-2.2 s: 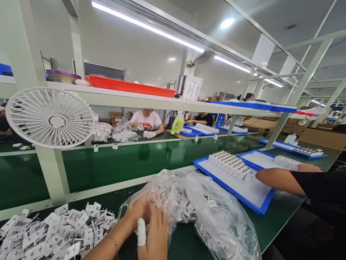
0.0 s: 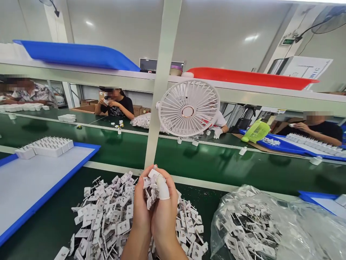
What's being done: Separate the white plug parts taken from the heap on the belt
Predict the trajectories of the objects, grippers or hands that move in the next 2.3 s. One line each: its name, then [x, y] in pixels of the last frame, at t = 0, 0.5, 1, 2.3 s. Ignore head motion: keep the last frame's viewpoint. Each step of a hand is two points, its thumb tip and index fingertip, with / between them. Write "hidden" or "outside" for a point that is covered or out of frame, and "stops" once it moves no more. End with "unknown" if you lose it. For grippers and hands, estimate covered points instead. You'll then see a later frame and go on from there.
handful of white plug parts: [153, 188] [133, 186] [134, 193] [129, 168]
left hand: [140, 175]/[151, 167] [134, 171]/[136, 166] [134, 176]/[148, 176] [124, 162]/[128, 153]
right hand: [156, 176]/[153, 170] [133, 182]/[127, 176] [139, 181]/[131, 176] [172, 162]/[175, 168]

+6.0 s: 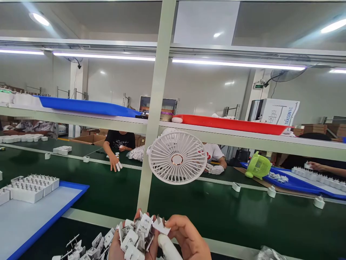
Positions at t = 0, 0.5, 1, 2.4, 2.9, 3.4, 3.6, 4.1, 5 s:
handful of white plug parts: hidden hidden [111, 225] [129, 232] [124, 229] [121, 229] [114, 225] [120, 227] [143, 243]
white plug part: hidden hidden [158, 225] [167, 225] [164, 231] [161, 236] [144, 247] hidden hidden

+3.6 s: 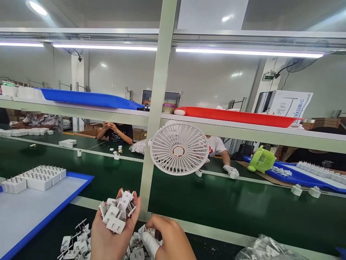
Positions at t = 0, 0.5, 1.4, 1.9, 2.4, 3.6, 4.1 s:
handful of white plug parts: [118, 211] [123, 213] [145, 227] [135, 220] [117, 212] [143, 229] [138, 225]
white plug part: hidden hidden [162, 206] [173, 213] hidden hidden hidden
white plug part: hidden hidden hidden hidden hidden [162, 216] [177, 204]
left hand: [112, 201]/[118, 191] [117, 201]/[123, 191] [141, 208]/[146, 204] [131, 205]/[137, 194] [113, 204]/[118, 191] [142, 213]/[147, 204] [137, 213]/[142, 202]
right hand: [150, 234]/[145, 233] [145, 241]/[135, 236] [167, 212]/[160, 198] [184, 212]/[169, 201] [150, 251]/[143, 246] [174, 219]/[165, 218] [180, 207]/[182, 208]

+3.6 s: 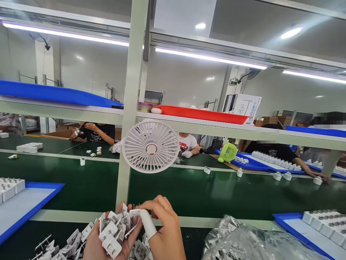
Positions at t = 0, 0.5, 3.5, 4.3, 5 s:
handful of white plug parts: [116, 230] [111, 227] [104, 217] [103, 218] [102, 220]
white plug part: [135, 212] [149, 198] hidden hidden hidden
white plug part: hidden hidden [108, 226] [124, 218] [122, 211]
left hand: [115, 213]/[121, 203] [110, 214]/[116, 202] [104, 206]/[110, 198] unknown
right hand: [147, 213]/[138, 214] [151, 201]/[155, 201] [116, 221]/[115, 226] [131, 206]/[134, 214] [128, 216]/[136, 193]

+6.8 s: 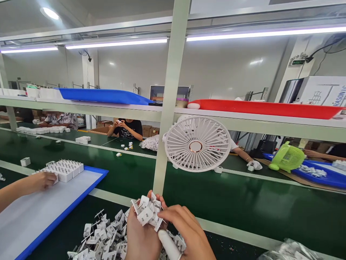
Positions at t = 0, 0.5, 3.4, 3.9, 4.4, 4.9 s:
handful of white plug parts: [148, 211] [149, 213] [165, 233] [164, 235] [156, 222] [155, 221]
white plug part: hidden hidden hidden [195, 226] [203, 224] [196, 217]
left hand: [145, 199]/[149, 193] [147, 201]/[151, 194] [164, 216]/[160, 214] [166, 213]/[168, 211] [156, 206]/[158, 201] [154, 205]/[156, 201]
right hand: [166, 226]/[157, 216] [176, 227]/[163, 225] [171, 244]/[162, 222] [187, 222]/[184, 218] [192, 210]/[191, 221] [189, 213]/[184, 212]

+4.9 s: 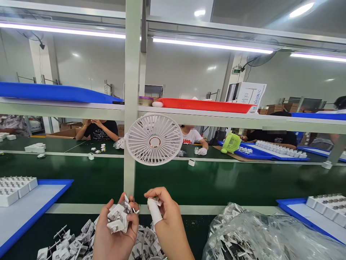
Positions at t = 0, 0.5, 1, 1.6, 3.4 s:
handful of white plug parts: [121, 215] [121, 216] [121, 216] [111, 215] [128, 225]
white plug part: [157, 201] [159, 194] [166, 189] [163, 203] hidden
left hand: [120, 201]/[123, 196] [120, 201]/[123, 195] [120, 201]/[124, 195] [111, 201]/[115, 193] unknown
right hand: [151, 199]/[148, 199] [157, 193]/[153, 189] [170, 186]/[168, 189] [167, 196]/[164, 201] [137, 229]/[130, 222]

